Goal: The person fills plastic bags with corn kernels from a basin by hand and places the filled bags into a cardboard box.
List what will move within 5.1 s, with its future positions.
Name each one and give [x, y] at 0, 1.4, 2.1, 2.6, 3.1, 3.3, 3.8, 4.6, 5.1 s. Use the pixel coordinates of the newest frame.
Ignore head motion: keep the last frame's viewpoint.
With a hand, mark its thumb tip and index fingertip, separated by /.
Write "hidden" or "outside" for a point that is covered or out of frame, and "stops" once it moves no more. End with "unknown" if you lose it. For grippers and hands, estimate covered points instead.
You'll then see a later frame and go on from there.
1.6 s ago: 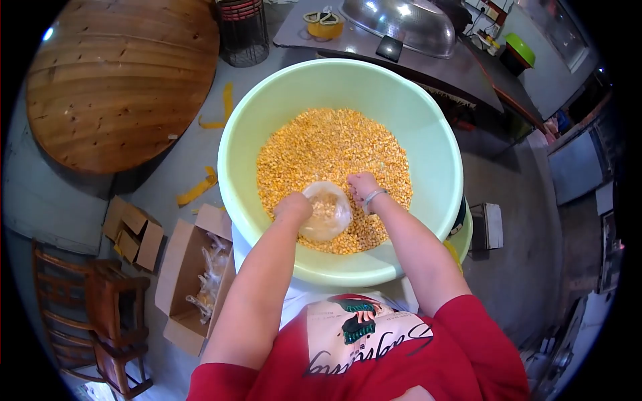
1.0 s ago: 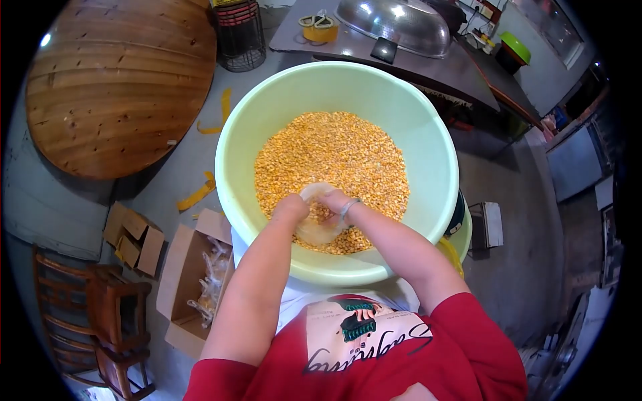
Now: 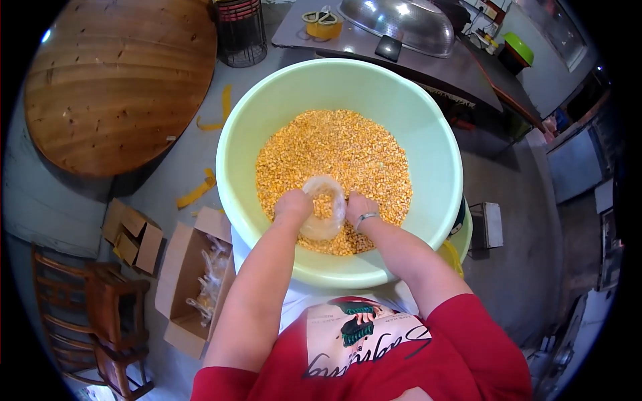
right hand: [345, 203]/[354, 202] [315, 221]/[309, 222] [345, 190]/[343, 180] [341, 198]/[343, 194] [332, 186]/[335, 193] [310, 192]/[311, 199] [336, 184]/[330, 184] [356, 231]/[366, 225] [353, 215]/[358, 215]

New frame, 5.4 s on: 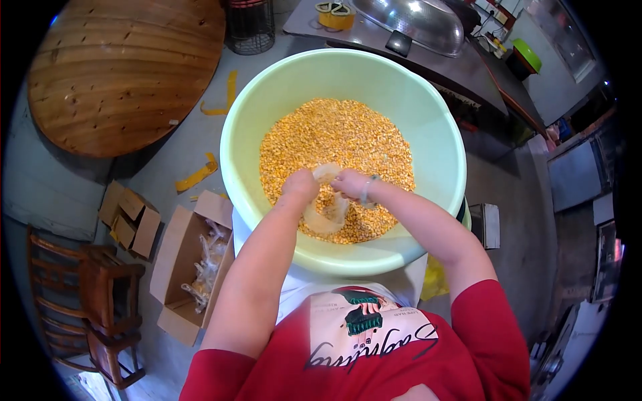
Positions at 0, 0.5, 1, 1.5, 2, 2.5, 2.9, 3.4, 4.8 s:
right hand: [331, 185]/[338, 194] [323, 198]/[321, 196] [375, 163]/[375, 162] [360, 175]/[368, 173] [361, 174]/[365, 177] [316, 182]/[317, 187] [331, 190]/[325, 188] [389, 168]/[394, 158] [345, 183]/[350, 188]

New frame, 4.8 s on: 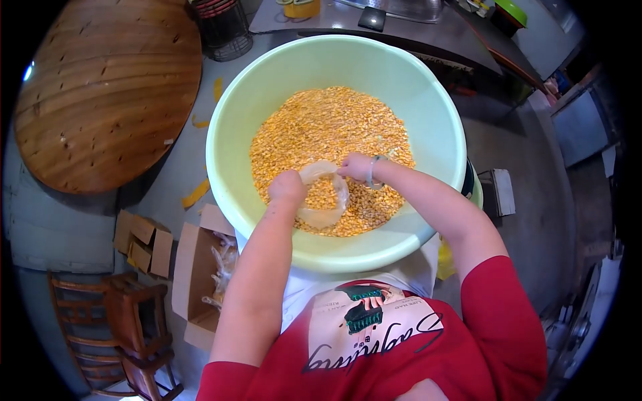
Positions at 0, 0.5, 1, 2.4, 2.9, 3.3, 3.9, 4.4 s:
right hand: [338, 175]/[345, 179] [313, 189]/[310, 189] [350, 200]/[351, 192] [312, 184]/[320, 185] [317, 182]/[315, 181] [360, 198]/[365, 194] [345, 220]/[348, 212] [348, 218]/[346, 215]

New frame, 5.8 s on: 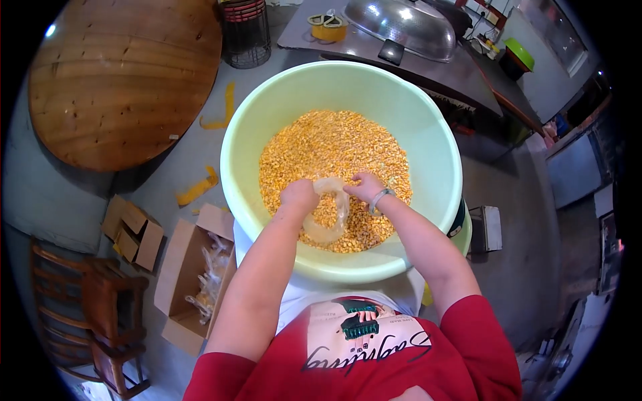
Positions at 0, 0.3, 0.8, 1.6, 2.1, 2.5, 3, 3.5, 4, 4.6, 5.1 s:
clear plastic bag of corn kernels: [326, 211] [325, 210] [331, 198] [336, 195] [337, 188] [330, 198] [325, 201] [326, 202] [322, 201] [328, 205] [327, 200]
left hand: [313, 198]/[309, 193] [312, 198]/[307, 192] [301, 196]/[297, 193] [302, 200]/[296, 199] [317, 170]/[322, 171] [308, 180]/[312, 182] [308, 176]/[310, 181] [317, 185]/[319, 188] [311, 188]/[314, 193] [319, 176]/[315, 175] [324, 171]/[314, 161]
right hand: [349, 188]/[353, 183] [344, 204]/[348, 201] [356, 175]/[352, 176] [370, 170]/[367, 174] [357, 162]/[352, 163] [347, 165]/[343, 174] [327, 181]/[324, 184] [322, 190]/[321, 189] [331, 171]/[327, 179] [322, 206]/[321, 203] [323, 184]/[323, 190]

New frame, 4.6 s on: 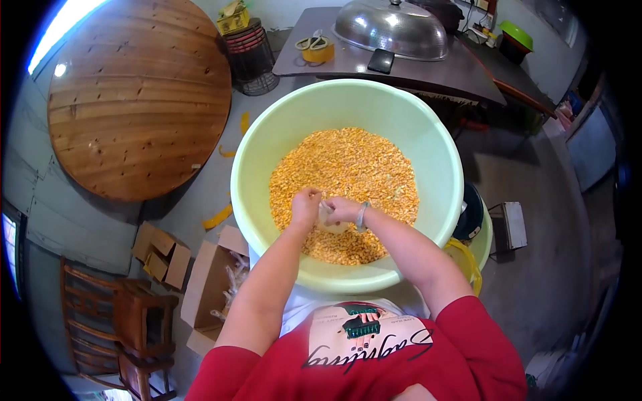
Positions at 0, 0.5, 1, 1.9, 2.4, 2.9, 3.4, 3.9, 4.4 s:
left hand: [319, 194]/[317, 193] [322, 189]/[315, 180] [337, 213]/[331, 206] [335, 209]/[333, 211] [322, 199]/[324, 202] [325, 205]/[325, 198] [328, 208]/[334, 204] [314, 203]/[315, 204] [311, 210]/[309, 208]
right hand: [323, 222]/[324, 219] [323, 201]/[326, 206] [328, 191]/[328, 201] [333, 190]/[332, 200] [334, 193]/[330, 201] [330, 206]/[329, 205] [331, 206]/[327, 205] [328, 206]/[327, 204] [339, 216]/[342, 214]

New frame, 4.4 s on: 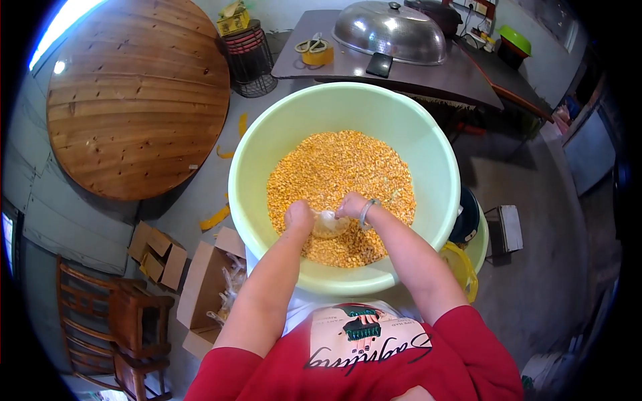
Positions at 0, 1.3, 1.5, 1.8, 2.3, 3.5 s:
clear plastic bag of corn kernels: [329, 225] [331, 224] [332, 225] [332, 224] [328, 209] [199, 213]
left hand: [308, 212]/[306, 210] [332, 216]/[331, 211] [331, 213]/[332, 210] [340, 214]/[337, 213] [319, 214]/[319, 212] [181, 197]/[187, 198]
right hand: [337, 219]/[339, 217] [328, 206]/[329, 211] [330, 204]/[328, 207] [335, 204]/[333, 204] [342, 188]/[340, 198] [338, 214]/[340, 221]

